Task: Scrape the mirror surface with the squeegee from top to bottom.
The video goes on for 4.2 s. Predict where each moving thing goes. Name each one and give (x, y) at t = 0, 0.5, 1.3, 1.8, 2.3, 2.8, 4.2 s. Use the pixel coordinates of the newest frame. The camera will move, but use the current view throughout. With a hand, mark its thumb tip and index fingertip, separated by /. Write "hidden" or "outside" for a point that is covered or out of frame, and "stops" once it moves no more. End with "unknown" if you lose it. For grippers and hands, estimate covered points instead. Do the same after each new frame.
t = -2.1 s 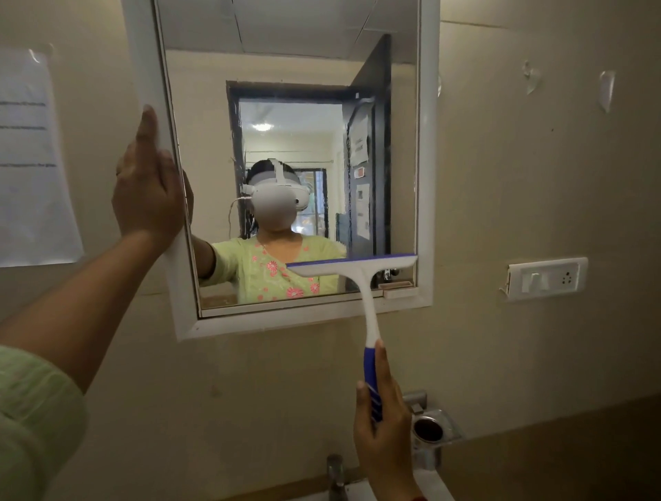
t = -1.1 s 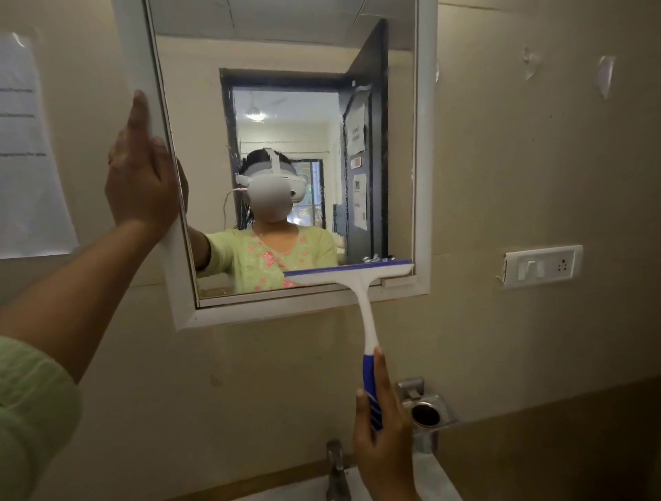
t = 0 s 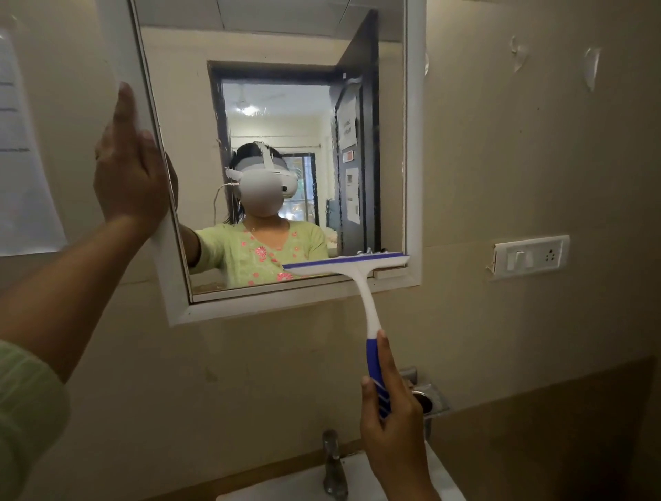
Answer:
white and blue squeegee: (373, 325) (370, 327) (269, 130) outside outside outside (210, 3)
right hand: (358, 382)/(379, 334) (358, 382)/(381, 335) (273, 191)/(285, 129) (239, 53)/outside (195, 31)/outside (226, 34)/outside (215, 72)/outside

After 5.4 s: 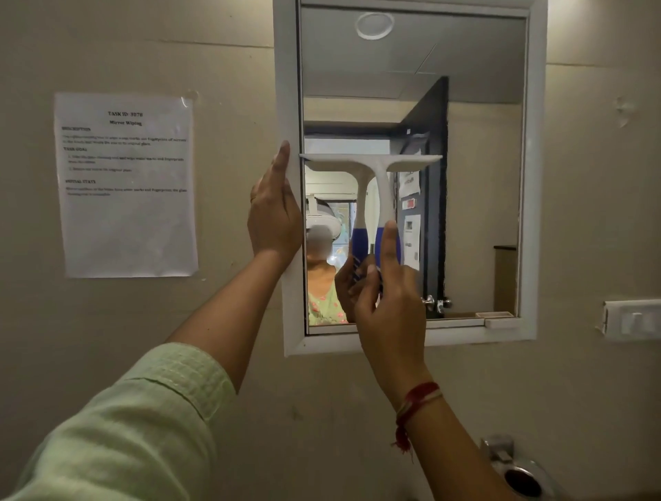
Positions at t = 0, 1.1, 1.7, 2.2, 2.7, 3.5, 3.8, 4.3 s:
white and blue squeegee: (387, 215) (389, 350) (390, 395) (410, 394) (452, 202) (460, 55) (462, 44) (470, 37)
right hand: (370, 268)/(394, 222) (363, 412)/(392, 358) (364, 462)/(388, 407) (387, 461)/(417, 402) (438, 257)/(473, 206) (445, 104)/(477, 55) (450, 95)/(483, 44) (462, 84)/(489, 31)

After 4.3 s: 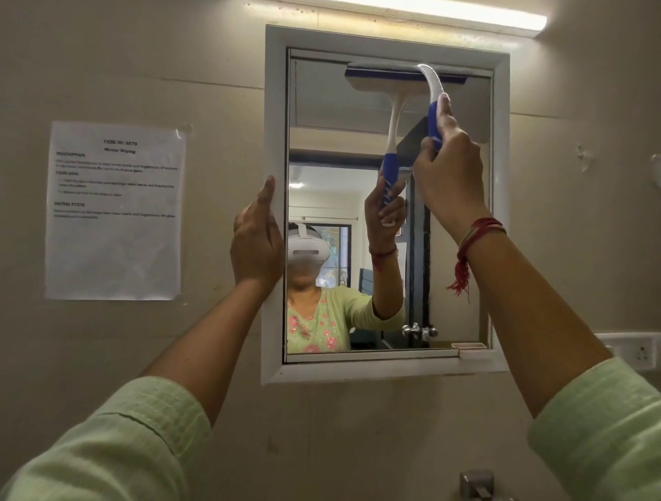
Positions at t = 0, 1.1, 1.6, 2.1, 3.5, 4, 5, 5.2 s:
white and blue squeegee: (437, 95) (427, 237) (426, 316) (427, 393) (470, 200) (474, 103) (470, 104) (475, 123)
right hand: (431, 134)/(453, 92) (414, 283)/(442, 239) (408, 372)/(432, 326) (410, 454)/(431, 400) (463, 248)/(487, 202) (465, 150)/(489, 105) (461, 144)/(485, 104) (467, 164)/(492, 120)

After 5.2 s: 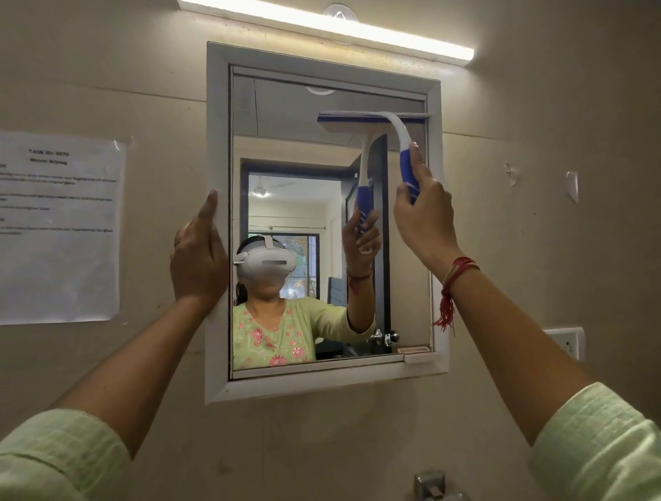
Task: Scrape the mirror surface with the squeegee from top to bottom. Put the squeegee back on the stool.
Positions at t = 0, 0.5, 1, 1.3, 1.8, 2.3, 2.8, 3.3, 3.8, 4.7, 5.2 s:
white and blue squeegee: (405, 144) (407, 202) (408, 270) (412, 306) (412, 375) (415, 428) (435, 415) (451, 441) (421, 465) (452, 485) outside
left hand: (211, 227)/(209, 193) (210, 227)/(208, 193) (211, 225)/(209, 193) (211, 225)/(208, 193) (209, 224)/(207, 193) (208, 225)/(205, 192) (208, 223)/(204, 191) (208, 223)/(203, 192) (209, 228)/(207, 191) (217, 374)/(195, 328) outside
right hand: (400, 180)/(420, 142) (401, 243)/(423, 202) (397, 312)/(422, 275) (402, 352)/(424, 311) (401, 430)/(422, 385) (402, 492)/(422, 437) (422, 476)/(442, 427) outside/(454, 453) outside/(430, 479) outside outside

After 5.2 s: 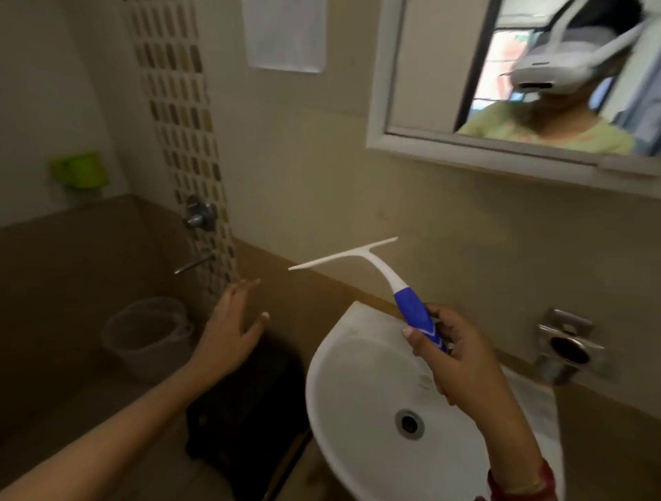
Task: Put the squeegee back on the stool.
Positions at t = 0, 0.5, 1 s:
white and blue squeegee: (398, 284) (267, 303) (243, 346)
left hand: (266, 312)/(258, 279) (182, 373)/(176, 352) (191, 385)/(194, 372)
right hand: (404, 328)/(407, 313) (282, 319)/(280, 316) (248, 358)/(244, 364)

